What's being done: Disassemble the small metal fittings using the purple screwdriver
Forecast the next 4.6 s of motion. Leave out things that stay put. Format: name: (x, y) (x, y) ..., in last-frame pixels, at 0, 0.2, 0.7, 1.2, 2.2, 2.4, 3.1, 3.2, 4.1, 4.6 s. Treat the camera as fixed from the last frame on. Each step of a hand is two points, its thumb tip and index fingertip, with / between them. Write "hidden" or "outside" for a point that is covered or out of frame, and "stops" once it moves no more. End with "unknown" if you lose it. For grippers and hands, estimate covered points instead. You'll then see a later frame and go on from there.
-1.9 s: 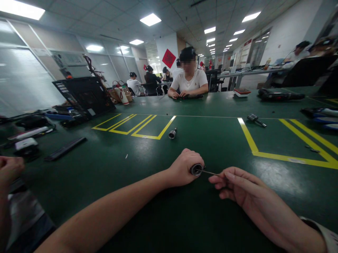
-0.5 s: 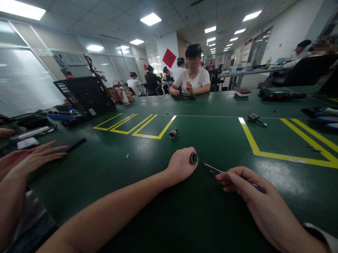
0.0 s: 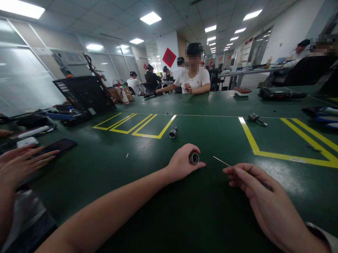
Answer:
purple screwdriver: (238, 170) (241, 166) (242, 167) (226, 178) (200, 153) (219, 154) (194, 165) (193, 165) (269, 139) (274, 135)
cylindrical metal fitting with shaft: (194, 158) (197, 163) (200, 169) (201, 169) (203, 165) (199, 165) (188, 163) (187, 163) (266, 138) (267, 139)
left hand: (206, 167)/(199, 154) (209, 178)/(204, 161) (211, 190)/(203, 168) (211, 192)/(207, 168) (201, 154)/(201, 156) (200, 152)/(201, 155) (162, 129)/(164, 129) (162, 129)/(164, 130) (172, 136)/(173, 133) (171, 138)/(176, 132)
right hand: (234, 166)/(231, 169) (242, 163)/(239, 165) (229, 164)/(226, 161) (221, 183)/(214, 183) (200, 173)/(197, 162) (222, 159)/(209, 145) (186, 167)/(185, 163) (186, 167)/(187, 163) (264, 142)/(267, 138) (266, 134)/(274, 133)

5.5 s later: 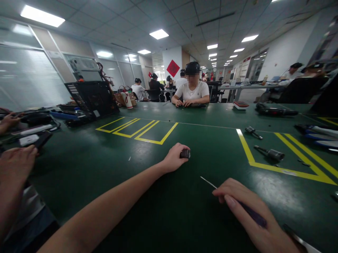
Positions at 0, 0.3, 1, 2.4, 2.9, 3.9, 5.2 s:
purple screwdriver: (240, 204) (242, 201) (238, 184) (234, 183) (231, 193) (230, 185) (227, 190)
cylindrical metal fitting with shaft: (185, 153) (199, 168) (200, 177) (200, 175) (198, 174) (195, 168) (199, 172)
left hand: (186, 160)/(189, 152) (204, 176)/(204, 164) (208, 183)/(204, 179) (208, 182)/(204, 178) (205, 179)/(202, 178) (197, 171)/(198, 169) (196, 174)/(203, 174)
right hand: (228, 198)/(216, 195) (230, 194)/(231, 201) (225, 183)/(221, 186) (225, 182)/(221, 183) (219, 191)/(215, 192) (218, 183)/(214, 183) (219, 188)/(210, 183)

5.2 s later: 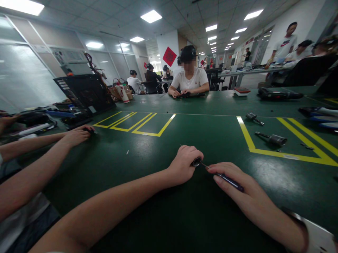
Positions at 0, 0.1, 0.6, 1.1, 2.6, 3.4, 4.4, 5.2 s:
purple screwdriver: (224, 178) (225, 174) (225, 178) (225, 172) (225, 174) (224, 173) (225, 170) (232, 168)
left hand: (194, 163)/(201, 163) (195, 162)/(201, 161) (197, 162)/(200, 160) (196, 163)/(200, 162) (195, 162)/(201, 163) (193, 162)/(199, 162) (190, 161)/(198, 160) (192, 158)/(199, 154)
right hand: (216, 176)/(207, 171) (215, 174)/(207, 170) (217, 179)/(207, 171) (218, 170)/(208, 167) (215, 174)/(206, 169) (215, 173)/(206, 169) (220, 170)/(211, 169) (223, 167)/(216, 167)

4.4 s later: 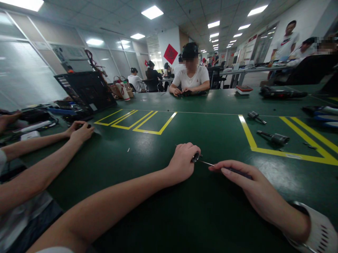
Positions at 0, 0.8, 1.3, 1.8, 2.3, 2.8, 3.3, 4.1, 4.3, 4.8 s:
purple screwdriver: (226, 169) (233, 167) (231, 176) (227, 171) (226, 171) (224, 170) (232, 167) (231, 165) stops
cylindrical metal fitting with shaft: (195, 157) (196, 153) (195, 159) (195, 162) (196, 161) (194, 158) (194, 154) (183, 146) (182, 145) (192, 151)
left hand: (191, 159)/(199, 158) (193, 156)/(200, 152) (198, 160)/(199, 159) (198, 164)/(199, 163) (194, 162)/(199, 162) (199, 161)/(198, 160) (194, 156)/(196, 154) (201, 164)/(198, 158) (198, 161)/(199, 156) (194, 154)/(199, 152)
right hand: (221, 168)/(212, 167) (224, 165)/(217, 165) (224, 175)/(213, 174) (220, 171)/(209, 169) (217, 170)/(208, 167) (218, 171)/(208, 165) (223, 166)/(216, 166) (223, 164)/(217, 164) (223, 164)/(217, 163) (222, 161)/(216, 162)

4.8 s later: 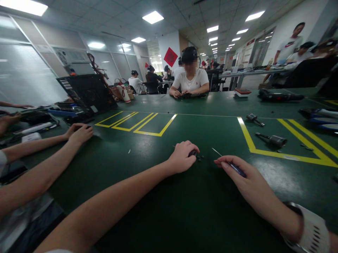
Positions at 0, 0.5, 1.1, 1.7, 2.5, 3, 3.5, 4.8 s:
purple screwdriver: (232, 165) (218, 158) (190, 145) (219, 200) (271, 186) (299, 195) (288, 198) hidden
cylindrical metal fitting with shaft: (192, 153) (192, 154) (187, 153) (198, 170) (227, 215) (211, 179) (213, 182) (214, 188)
left hand: (194, 155)/(199, 153) (190, 141)/(195, 140) (181, 139)/(184, 138) (216, 195)/(221, 188) (235, 232)/(228, 213) (213, 184)/(214, 172) (215, 186)/(216, 170) (220, 195)/(216, 181)
right hand: (221, 162)/(216, 163) (206, 160)/(207, 155) (184, 157)/(188, 153) (213, 201)/(211, 195) (272, 201)/(257, 176) (267, 189)/(285, 221) (257, 191)/(272, 219) unknown

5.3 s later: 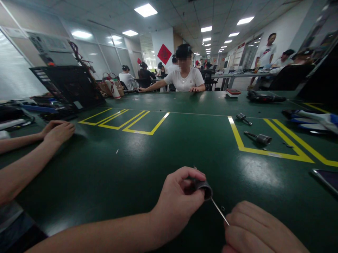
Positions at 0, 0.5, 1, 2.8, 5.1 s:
purple screwdriver: hidden (229, 225) (229, 228) (275, 190) (303, 193)
small metal nut: (222, 209) (222, 209) (222, 209) (222, 209) (242, 217)
left hand: (208, 195)/(206, 183) (209, 194)/(206, 182) (209, 195)/(207, 183) (205, 189)/(205, 174) (205, 190)/(207, 180)

